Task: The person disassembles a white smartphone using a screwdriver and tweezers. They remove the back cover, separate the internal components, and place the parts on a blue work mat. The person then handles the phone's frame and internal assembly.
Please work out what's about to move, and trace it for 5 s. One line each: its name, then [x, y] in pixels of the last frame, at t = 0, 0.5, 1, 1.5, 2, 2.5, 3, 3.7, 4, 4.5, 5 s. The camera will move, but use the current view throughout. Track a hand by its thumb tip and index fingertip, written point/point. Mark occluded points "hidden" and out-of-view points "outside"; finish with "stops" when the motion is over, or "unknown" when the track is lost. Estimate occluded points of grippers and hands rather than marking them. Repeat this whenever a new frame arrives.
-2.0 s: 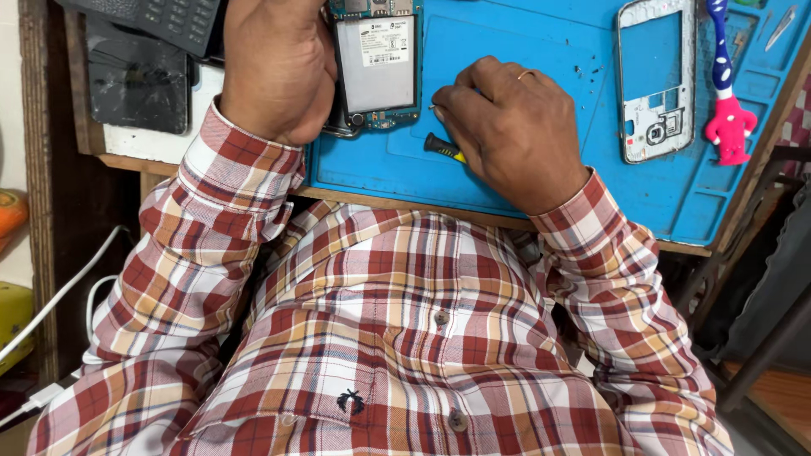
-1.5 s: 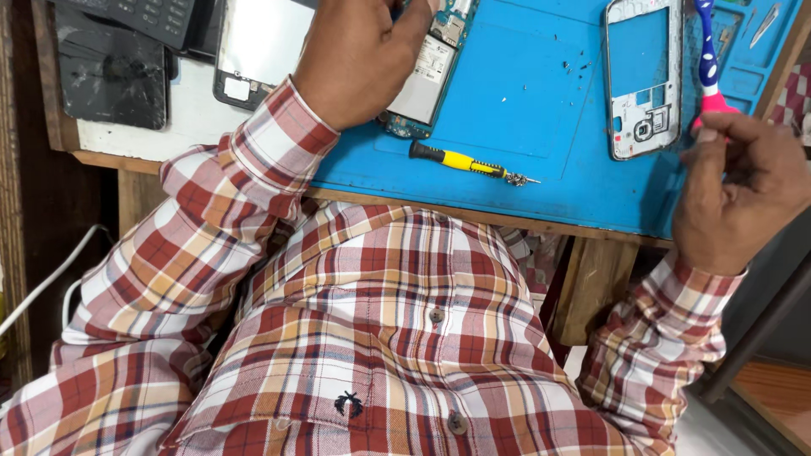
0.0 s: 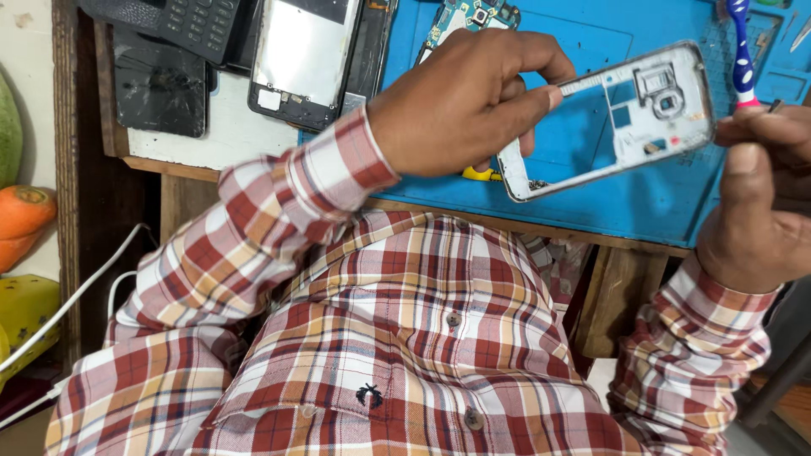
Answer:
white phone mid-frame: [606, 122] [619, 108] [620, 126] [632, 134] [636, 132] [644, 123] [629, 105] [641, 129] [621, 159] [532, 217] [515, 209]
small silver side button: [773, 108] [668, 110] [642, 114] hidden hidden hidden hidden hidden hidden hidden hidden
left hand: [555, 97]/[564, 87] [565, 137]/[592, 75] [573, 173]/[600, 110] [550, 185]/[611, 143] [556, 186]/[628, 155] [567, 195]/[640, 156] [567, 196]/[626, 150] [572, 197]/[643, 147] [583, 191]/[616, 138] [518, 170]/[540, 175] [502, 166]/[523, 162]
right hand: [732, 158]/[742, 144] [664, 127]/[690, 100] [633, 126]/[666, 108] [639, 146]/[668, 137] [648, 153]/[671, 148] [679, 157]/[684, 148] [672, 155]/[672, 143] [666, 151]/[668, 137] [644, 143]/[684, 137] [575, 185]/[589, 171] [574, 183]/[583, 163]

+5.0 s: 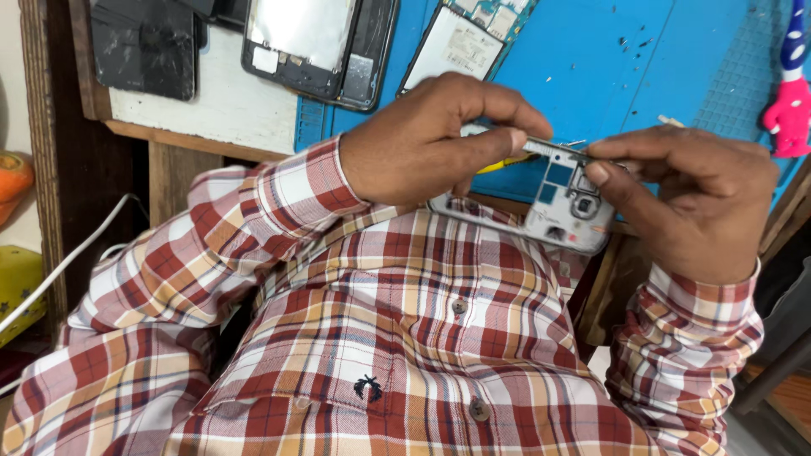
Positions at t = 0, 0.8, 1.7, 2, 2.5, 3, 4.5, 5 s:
white phone mid-frame: [526, 190] [553, 133] [555, 128] [564, 129] [562, 125] [560, 120] [558, 127] [559, 129]
left hand: [517, 142]/[538, 139] [582, 74]/[574, 83] [597, 87]/[590, 74] [591, 93]/[586, 79] [577, 87]/[579, 71] [582, 64]/[581, 60] [579, 87]/[574, 75] [575, 91]/[565, 80]
right hand: [593, 164]/[604, 142] [624, 90]/[632, 76] [614, 99]/[635, 74] [613, 95]/[635, 76] [616, 88]/[640, 75] [620, 89]/[632, 79] [616, 93]/[626, 81] [631, 105]/[630, 91]

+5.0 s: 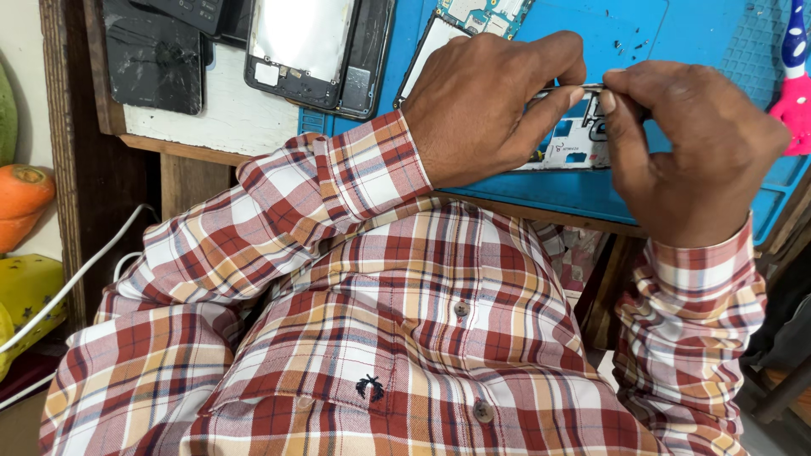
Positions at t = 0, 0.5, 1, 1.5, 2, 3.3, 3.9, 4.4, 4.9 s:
white phone mid-frame: [558, 132] [546, 131] [541, 146] [542, 140] [548, 142] [518, 149] [520, 135] [605, 72] [596, 63]
small silver side button: [594, 89] [572, 89] [567, 110] [570, 101] [576, 99] hidden hidden hidden hidden
left hand: [571, 94]/[561, 83] [561, 98]/[554, 84] [552, 117]/[548, 101] [557, 101]/[556, 92] [562, 105]/[547, 92] [539, 92]/[563, 84] [539, 64]/[576, 21] [584, 22]/outside [606, 113]/outside
right hand: [629, 105]/[627, 91] [604, 96]/[601, 90] [582, 114]/[596, 110] [582, 111]/[599, 104] [583, 105]/[600, 99] [566, 112]/[571, 104] [580, 121]/[595, 97] [664, 72]/[668, 59] [686, 49]/[667, 62]

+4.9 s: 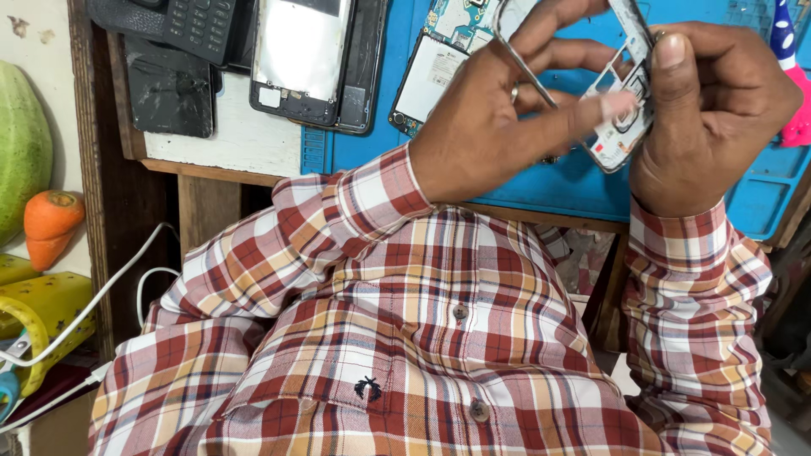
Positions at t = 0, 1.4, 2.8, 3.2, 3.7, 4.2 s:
white phone mid-frame: [585, 66] [588, 52] [648, 44] [662, 56] [657, 66] [673, 64]
left hand: [594, 114]/[589, 2] [569, 76]/[608, 35] [631, 54]/outside [660, 38]/outside [691, 31]/outside [707, 37]/outside
right hand: [675, 47]/[659, 60] [672, 97]/[685, 80] [725, 82]/[706, 65] [683, 84]/[679, 47] [688, 67]/[658, 38] [712, 67]/[689, 59]

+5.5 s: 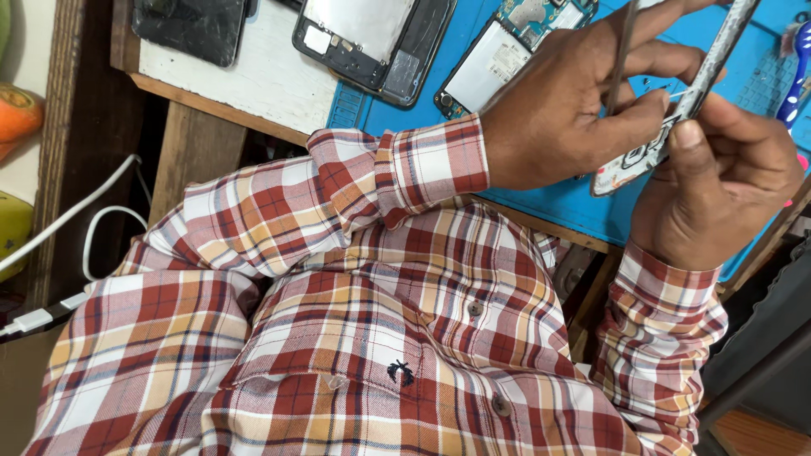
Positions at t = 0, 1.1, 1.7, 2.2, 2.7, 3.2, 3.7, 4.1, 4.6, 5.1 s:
white phone mid-frame: [665, 82] [644, 152] [622, 160] [612, 163] [612, 161] [638, 145] [645, 75] [702, 72] [680, 97] [655, 96]
small silver side button: hidden hidden hidden hidden hidden hidden [749, 145] [656, 119] hidden hidden
left hand: [639, 106]/outside [615, 140]/[656, 129] [611, 137]/[657, 127] [613, 142]/[645, 126] [599, 149]/[643, 130] [602, 147]/[639, 126] [631, 54]/[635, 28] [648, 82]/[654, 52] [631, 118]/[633, 93] [602, 94]/[604, 83]
right hand: [685, 131]/[709, 115] [666, 153]/[736, 150] [660, 154]/[688, 144] [649, 156]/[677, 143] [657, 153]/[678, 142] [657, 149]/[675, 142] [742, 154]/[757, 147] [672, 126]/[669, 126] [657, 132]/[635, 143] [687, 133]/[661, 147]

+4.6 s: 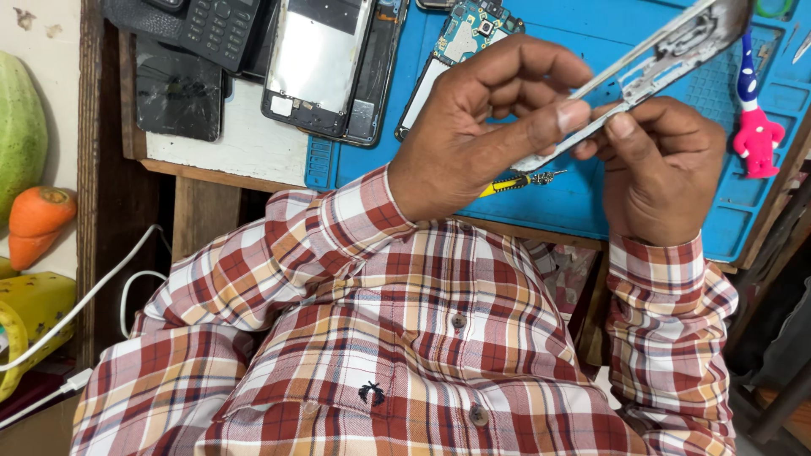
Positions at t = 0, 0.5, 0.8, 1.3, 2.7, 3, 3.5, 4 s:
white phone mid-frame: [627, 84] [608, 87] [612, 88] [630, 90] [589, 82] [592, 125] [545, 200] [540, 206]
small silver side button: hidden hidden hidden hidden [632, 116] [624, 129] [611, 151] [571, 165]
left hand: [571, 115]/[574, 91] [545, 97]/[552, 84] [577, 141]/[574, 122] [556, 111]/[565, 102] [524, 86]/[543, 80] [531, 111]/[542, 114] [520, 158]/[520, 175] [524, 164]/[514, 174]
right hand: [622, 119]/[606, 133] [655, 114]/[635, 132] [652, 110]/[629, 126] [676, 127]/[662, 150] [638, 117]/[652, 112] [683, 129]/[703, 125] [623, 154]/[642, 150] [584, 169]/[596, 161]

